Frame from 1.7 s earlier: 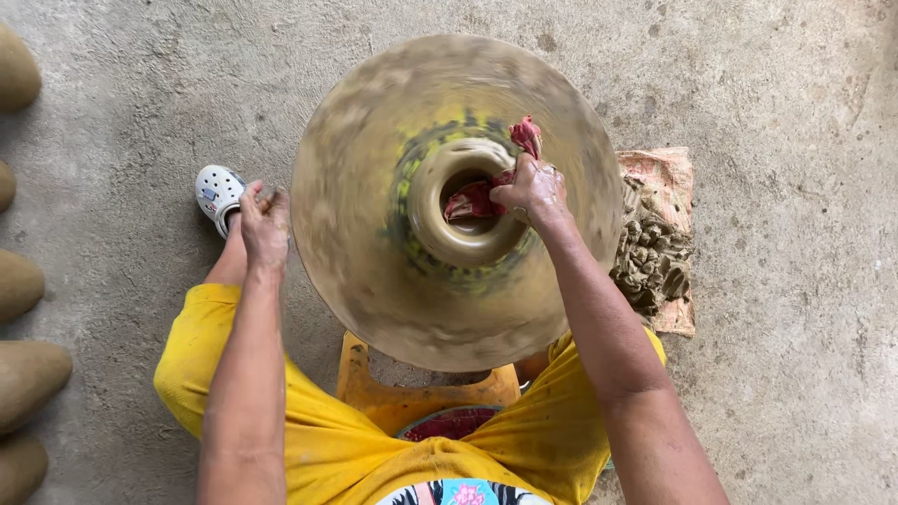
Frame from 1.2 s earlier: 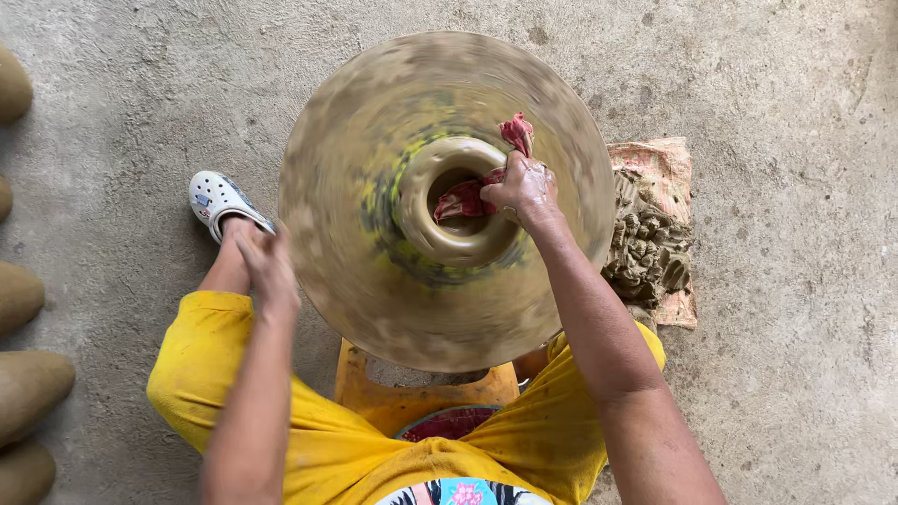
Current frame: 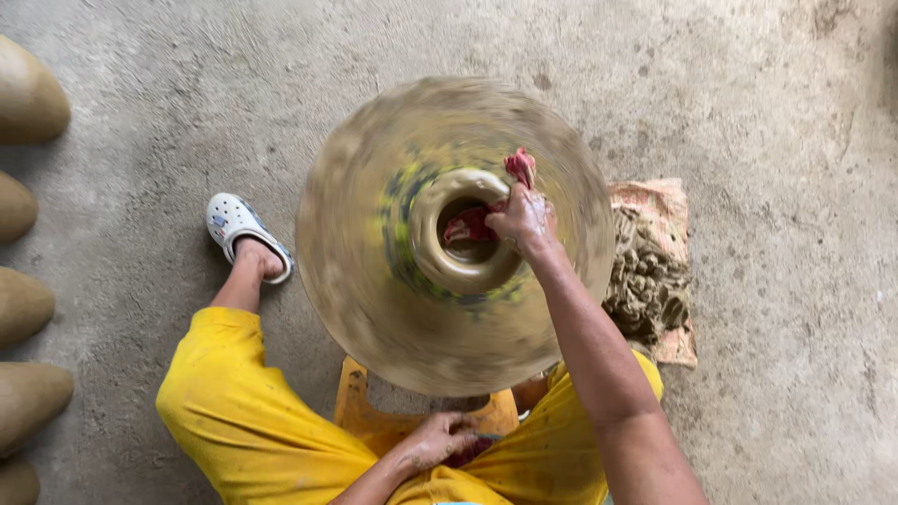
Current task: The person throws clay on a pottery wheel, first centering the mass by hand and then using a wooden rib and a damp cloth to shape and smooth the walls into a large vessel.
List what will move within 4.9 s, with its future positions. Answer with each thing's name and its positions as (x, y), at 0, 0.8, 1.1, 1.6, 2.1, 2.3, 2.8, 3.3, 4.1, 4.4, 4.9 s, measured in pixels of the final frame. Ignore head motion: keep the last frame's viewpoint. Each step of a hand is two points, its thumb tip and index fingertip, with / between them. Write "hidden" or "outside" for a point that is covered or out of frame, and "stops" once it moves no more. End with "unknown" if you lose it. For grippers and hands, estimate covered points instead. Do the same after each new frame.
damp red cloth: (505, 199) (508, 194) (508, 193) (512, 188) (512, 194) (511, 192) (510, 177) (513, 174) (512, 169) (515, 166) (505, 168)
left hand: (474, 436)/(476, 426) (461, 399)/(462, 395) (478, 407)/(479, 392) (338, 286)/(314, 285) (425, 315)/(425, 306) (324, 179)/(298, 157) (488, 443)/(492, 429) (323, 212)/(324, 214) (340, 178)/(320, 160) (408, 357)/(393, 357) (386, 262)/(390, 246)
right hand: (489, 223)/(513, 206) (495, 217)/(515, 202) (494, 219)/(518, 199) (495, 219)/(517, 200) (497, 219)/(518, 200) (496, 221)/(515, 202) (494, 216)/(511, 195) (498, 215)/(515, 192) (501, 210)/(513, 190) (508, 200)/(516, 187) (505, 203)/(511, 187)

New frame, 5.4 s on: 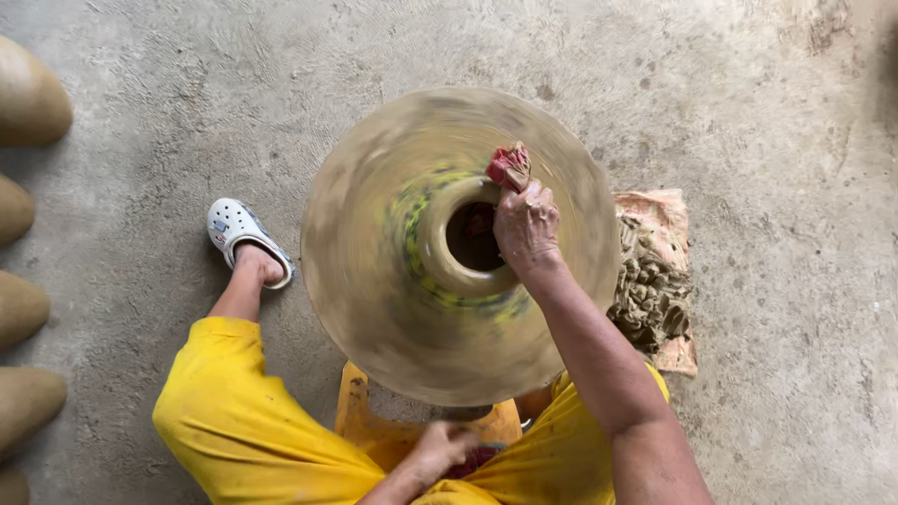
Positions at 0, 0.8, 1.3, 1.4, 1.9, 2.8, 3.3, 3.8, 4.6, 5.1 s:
round pottery wheel: (460, 247) (465, 250) (468, 248) (468, 248) (468, 248) (468, 248) (471, 242) (462, 230) (457, 220) (457, 220)
wet clay vessel: (476, 236) (480, 237) (481, 234) (481, 237) (479, 230) (483, 230) (481, 230) (475, 225) (479, 223) (479, 215)
damp red cloth: (509, 170) (517, 172) (516, 165) (516, 168) (514, 162) (519, 162) (521, 161) (517, 155) (519, 149) (516, 136)
left hand: (461, 416)/(452, 414) (321, 250)/(295, 247) (422, 344)/(423, 333) (368, 238)/(367, 224) (481, 439)/(484, 428) (483, 456)/(482, 430) (335, 225)/(322, 210) (300, 220)/(261, 200) (359, 246)/(351, 236) (484, 440)/(484, 413)
right hand: (515, 202)/(517, 188) (521, 205)/(524, 197) (516, 203)/(521, 198) (517, 204)/(523, 200) (518, 202)/(523, 194) (522, 200)/(528, 190) (524, 200)/(529, 188) (522, 190)/(526, 186) (525, 189)/(529, 184) (525, 188)/(525, 169)

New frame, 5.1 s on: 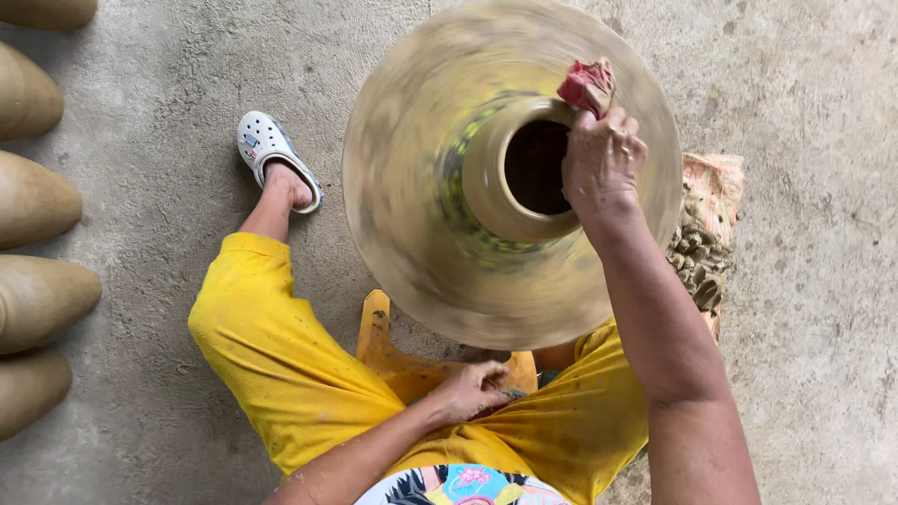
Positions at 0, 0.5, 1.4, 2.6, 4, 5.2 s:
round pottery wheel: (512, 174) (512, 174) (512, 174) (512, 174) (500, 167) (488, 159)
wet clay vessel: (533, 171) (534, 177) (530, 174) (527, 169) (515, 160) (510, 159)
left hand: (505, 398)/(506, 373) (500, 400)/(493, 371) (503, 398)/(495, 371) (496, 399)/(494, 369) (427, 293)/(414, 298) (487, 385)/(485, 362)
right hand: (588, 146)/(592, 125) (591, 136)/(593, 113) (585, 134)/(588, 119) (575, 138)/(597, 137) (588, 133)/(596, 137) (565, 136)/(583, 135)

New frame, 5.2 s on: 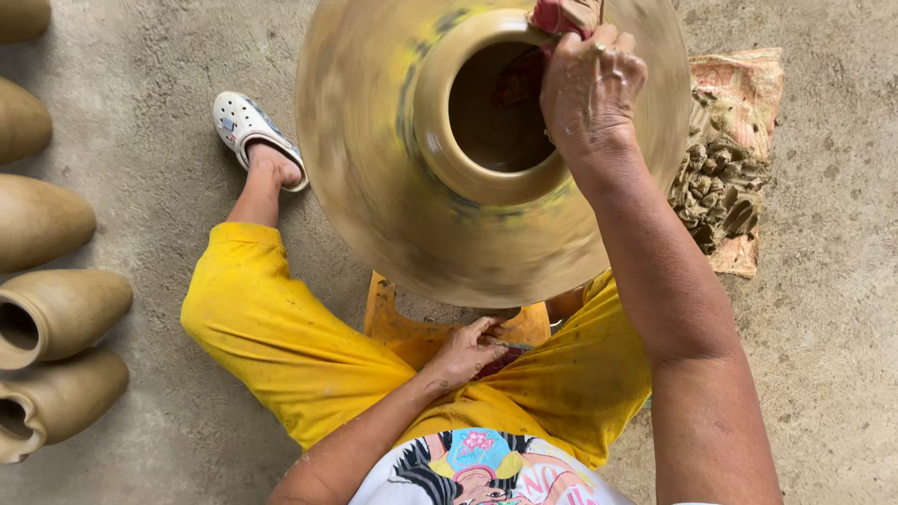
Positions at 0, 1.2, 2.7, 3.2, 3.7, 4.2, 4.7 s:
wet clay vessel: (502, 108) (494, 107) (479, 104) (491, 106) (487, 108) (484, 113) (487, 117)
damp red cloth: (564, 20) (557, 27) (659, 394) stops
right hand: (560, 72)/(581, 67) (566, 72)/(578, 65) (853, 330)/(847, 338) (540, 164)/(540, 149) (525, 172)/(528, 157) stops

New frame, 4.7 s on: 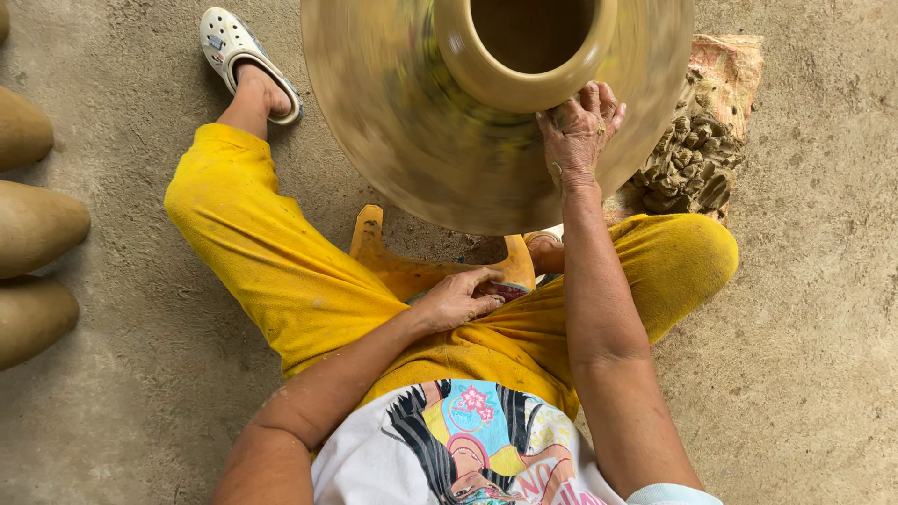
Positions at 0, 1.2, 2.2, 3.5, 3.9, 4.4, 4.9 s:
left hand: (503, 304)/(506, 279) (402, 182)/(374, 179) (362, 134)/(331, 138) (496, 295)/(500, 270) (478, 282)/(482, 264) (498, 290)/(499, 271) (478, 281)/(476, 266)
right hand: (538, 116)/(548, 96) (536, 115)/(548, 89) (537, 117)/(546, 96) (534, 127)/(550, 103) (813, 142)/(809, 140) (846, 211)/(843, 205) (585, 312)/(590, 313)

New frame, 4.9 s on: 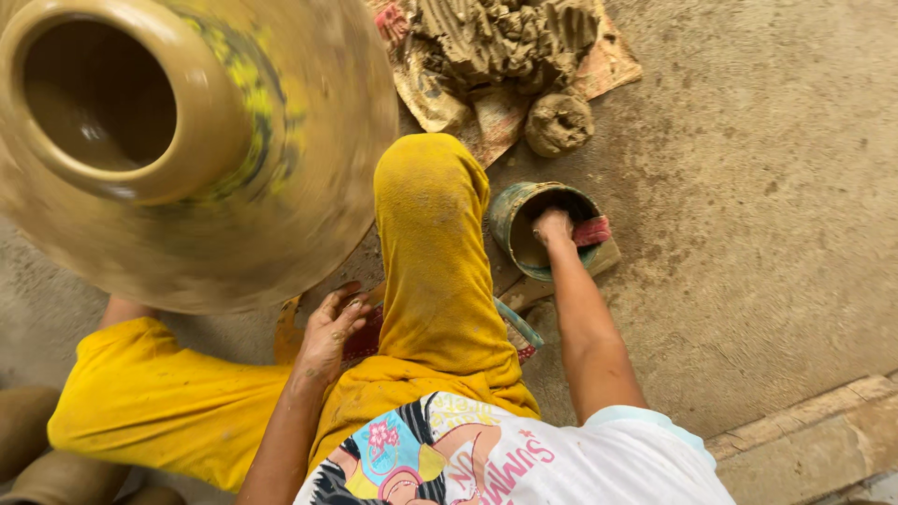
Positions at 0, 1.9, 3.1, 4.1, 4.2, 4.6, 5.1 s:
wet clay vessel: (119, 101) (171, 95) stops
right hand: (541, 220)/(548, 216) (276, 75)/(279, 51) (285, 87)/(268, 57) (274, 82)/(258, 54) (272, 80)/(258, 54) (271, 74)/(252, 49) (274, 79)/(256, 55)

